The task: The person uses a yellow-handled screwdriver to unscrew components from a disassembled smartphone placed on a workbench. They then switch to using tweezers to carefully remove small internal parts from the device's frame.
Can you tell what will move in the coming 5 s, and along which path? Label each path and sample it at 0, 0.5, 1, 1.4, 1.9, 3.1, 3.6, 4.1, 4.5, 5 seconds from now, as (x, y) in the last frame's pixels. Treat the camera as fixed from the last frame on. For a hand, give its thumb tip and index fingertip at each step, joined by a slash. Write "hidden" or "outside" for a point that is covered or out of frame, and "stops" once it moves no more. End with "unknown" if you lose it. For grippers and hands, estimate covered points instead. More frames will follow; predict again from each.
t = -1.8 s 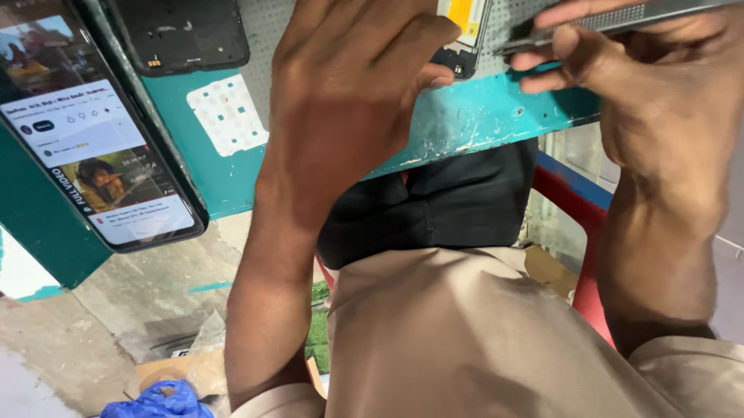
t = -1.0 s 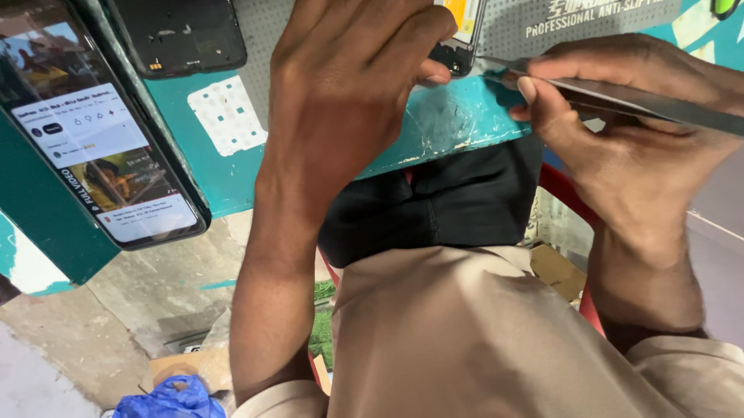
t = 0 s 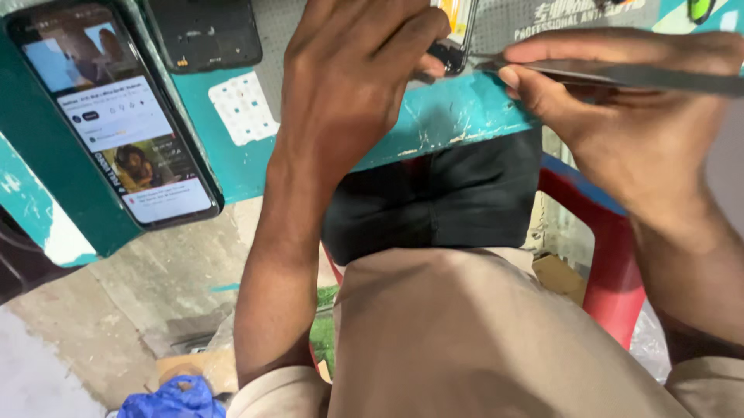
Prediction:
metal tweezers: (610, 73) (603, 105) (604, 109) (615, 105) (599, 119) (631, 45) (613, 83) (606, 74) (589, 101) (585, 80)
opened phone frame with orange strip: (444, 14) (456, 3) outside outside outside outside outside outside outside outside
left hand: (431, 59)/(429, 31) (443, 61)/(446, 27) (472, 66)/(469, 18) (471, 68)/(471, 21) (468, 65)/(468, 13) (469, 68)/(466, 15) (456, 66)/(458, 12) (453, 59)/(457, 11) (446, 65)/(445, 15) (443, 65)/(431, 20)
right hand: (517, 64)/(524, 50) (527, 80)/(540, 64) (524, 83)/(543, 68) (533, 80)/(545, 61) (523, 87)/(539, 74) (540, 56)/(548, 42) (537, 63)/(548, 52) (550, 58)/(566, 37) (531, 70)/(545, 56) (525, 71)/(526, 40)

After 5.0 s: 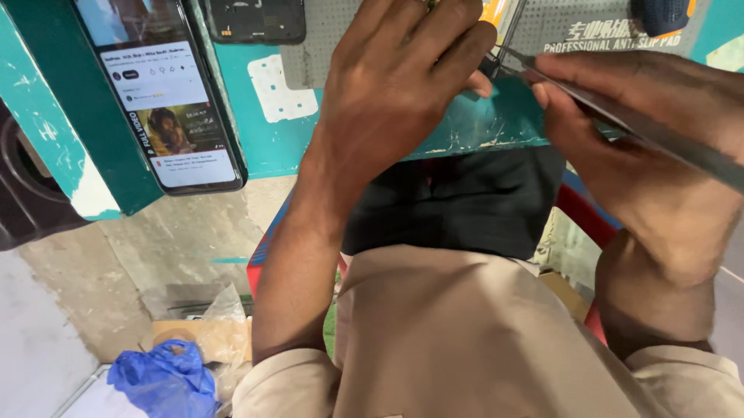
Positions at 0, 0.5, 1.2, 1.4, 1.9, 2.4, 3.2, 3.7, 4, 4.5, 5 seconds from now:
metal tweezers: (622, 116) (624, 87) (623, 94) (605, 121) (628, 87) (624, 114) (592, 129) (537, 151) (521, 153) (551, 150) (541, 147)
opened phone frame with orange strip: (486, 9) (473, 13) (463, 11) (471, 11) (468, 2) (470, 2) outside outside outside outside outside
left hand: (477, 82)/(472, 38) (477, 88)/(453, 54) (470, 77)/(441, 55) (473, 83)/(441, 57) (475, 75)/(436, 48) (472, 73)/(433, 47) (469, 74)/(436, 37) (488, 71)/(452, 40) (495, 80)/(479, 17) (493, 87)/(475, 16) (486, 84)/(464, 28)
right hand: (561, 100)/(567, 69) (561, 78)/(555, 54) (553, 72)/(561, 56) (544, 87)/(559, 70) (554, 70)/(565, 44) (563, 83)/(570, 65) (539, 84)/(557, 61) (522, 120)/(530, 99) (510, 124)/(520, 102) (525, 115)/(531, 97) (517, 117)/(521, 97)

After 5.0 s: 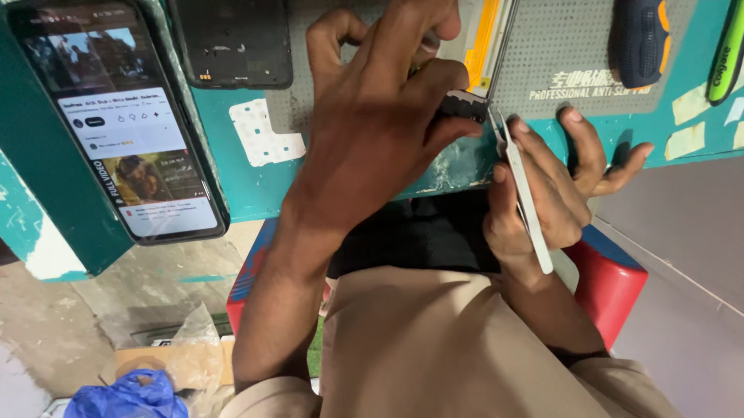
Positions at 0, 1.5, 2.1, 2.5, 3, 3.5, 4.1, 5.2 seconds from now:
metal tweezers: (522, 189) (533, 175) (549, 154) (637, 158) hidden hidden outside hidden
navy and orange screwdriver: (643, 38) (643, 38) (643, 38) (643, 38) (643, 38) (740, 37) (635, 63) (689, 58)
green and black toothbrush: (728, 52) (728, 52) (728, 52) (728, 52) (728, 52) (728, 52) (728, 52) (604, 147)
opened phone frame with orange strip: (465, 35) (455, 9) (451, 9) (450, 20) (478, 30) (479, 24) (491, 8) (491, 17)
left hand: (471, 138)/(450, 88) (436, 106)/(431, 82) (431, 103)/(429, 76) (444, 122)/(436, 94) (481, 152)/(459, 99) (492, 146)/(462, 95) (488, 137)/(482, 76) (493, 138)/(476, 85)
right hand: (499, 162)/(502, 139) (517, 162)/(516, 136) (526, 155)/(536, 127) (623, 164)/(621, 146) (714, 5)/(710, 11) (705, 67)/(742, 42) (648, 115)/(680, 76) (569, 131)/(553, 102)

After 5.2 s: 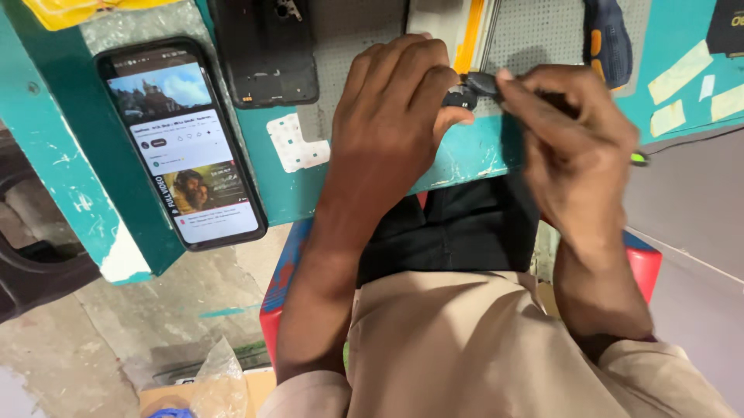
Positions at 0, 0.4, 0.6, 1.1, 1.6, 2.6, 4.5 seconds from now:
green and black toothbrush: (558, 116) (555, 125) (572, 144) (578, 135) (580, 119) outside (734, 5)
opened phone frame with orange strip: (449, 23) (449, 24) (450, 21) (448, 10) (451, 12) (461, 4) outside
left hand: (466, 120)/(445, 76) (475, 121)/(443, 80) (472, 121)/(443, 76) (477, 116)/(445, 71) (476, 119)/(448, 78) (481, 115)/(453, 76) (476, 110)/(459, 69)
right hand: (529, 109)/(509, 83) (520, 122)/(496, 90) (536, 128)/(516, 105) (532, 109)/(516, 95) (542, 111)/(519, 77) (696, 31)/outside unknown

